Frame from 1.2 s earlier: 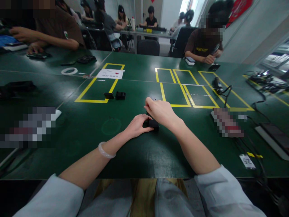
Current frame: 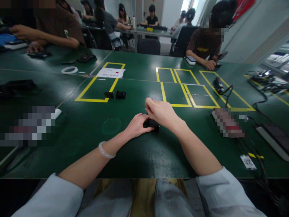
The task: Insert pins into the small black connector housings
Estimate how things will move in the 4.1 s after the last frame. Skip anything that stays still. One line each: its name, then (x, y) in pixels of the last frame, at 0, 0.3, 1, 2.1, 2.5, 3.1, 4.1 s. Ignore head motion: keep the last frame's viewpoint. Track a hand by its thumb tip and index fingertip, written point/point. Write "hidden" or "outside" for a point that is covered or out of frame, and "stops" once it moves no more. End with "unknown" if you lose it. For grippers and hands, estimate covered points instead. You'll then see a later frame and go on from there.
small thin screwdriver: (149, 115) (149, 115) (149, 114) (164, 114) (162, 114) (162, 115) (160, 118)
right hand: (148, 108)/(147, 107) (147, 108)/(147, 106) (149, 108)/(147, 106) (167, 102)/(165, 101) (164, 105)/(162, 104) (163, 105)/(162, 105) (159, 109)/(159, 107)

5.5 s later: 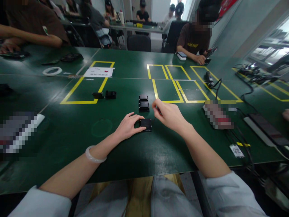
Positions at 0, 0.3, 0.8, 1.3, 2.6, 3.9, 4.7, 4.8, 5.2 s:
small thin screwdriver: (154, 115) (153, 115) (152, 118) (152, 118) (144, 121) hidden (142, 122) stops
right hand: (155, 108)/(153, 109) (154, 108)/(152, 109) (151, 110)/(151, 110) (153, 114)/(150, 112) (144, 113)/(143, 114) (137, 116)/(139, 116) (140, 114)/(141, 115) (140, 113)/(141, 115) (142, 113)/(142, 113)

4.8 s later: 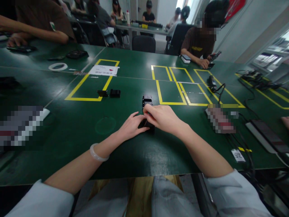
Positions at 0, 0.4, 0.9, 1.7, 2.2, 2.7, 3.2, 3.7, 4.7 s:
small thin screwdriver: (146, 122) (147, 121) (163, 111) (170, 115) (169, 116) (169, 117) stops
black housing cover plate: (147, 124) (148, 123) (146, 120) (109, 105) (82, 99) (82, 99) (82, 99) (82, 98) (87, 92)
left hand: (150, 128)/(149, 121) (149, 128)/(149, 119) (147, 124)/(147, 117) (112, 109)/(110, 101) (85, 104)/(80, 96) unknown
right hand: (145, 113)/(146, 114) (147, 113)/(147, 113) (166, 106)/(165, 107) (177, 109)/(177, 111) (175, 110)/(175, 111) (176, 110)/(175, 112) (175, 111)/(175, 113) stops

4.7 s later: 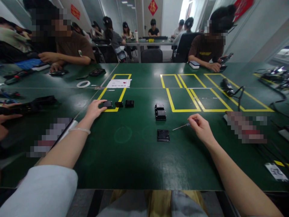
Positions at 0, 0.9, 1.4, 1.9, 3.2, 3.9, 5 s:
small thin screwdriver: (183, 126) (184, 124) (184, 124) (185, 125) (185, 125) (176, 128) (176, 129)
black housing base: (163, 136) (163, 136) (163, 136) (163, 136) (163, 136) (163, 135) (127, 111)
left hand: (107, 107)/(106, 101) (106, 107)/(108, 102) (105, 108)/(108, 103) (106, 109)/(108, 104) (103, 106)/(105, 97) (167, 140)/(165, 131) (128, 112)/(128, 108)
right hand: (189, 119)/(189, 121) (191, 118)/(192, 121) (191, 119)/(192, 121) (191, 119)/(192, 121) (192, 118)/(193, 121) (183, 122)/(183, 125) (183, 122)/(184, 126)

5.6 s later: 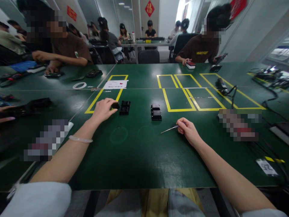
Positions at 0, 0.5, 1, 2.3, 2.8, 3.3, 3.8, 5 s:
black connector housing with cover: (157, 115) (157, 115) (157, 115) (157, 115) (157, 115) (157, 115) (157, 115) (160, 132)
left hand: (117, 109)/(117, 103) (103, 109)/(103, 104) (105, 107)/(106, 104) (102, 111)/(100, 109) (98, 104)/(97, 102) (125, 101)/(125, 97) (157, 118)/(158, 112) (160, 136)/(160, 128)
right hand: (177, 122)/(179, 125) (177, 122)/(179, 125) (178, 122)/(179, 125) (177, 122)/(179, 125) (177, 122)/(179, 125) (178, 122)/(179, 125) (181, 119)/(183, 123) (182, 114)/(184, 119)

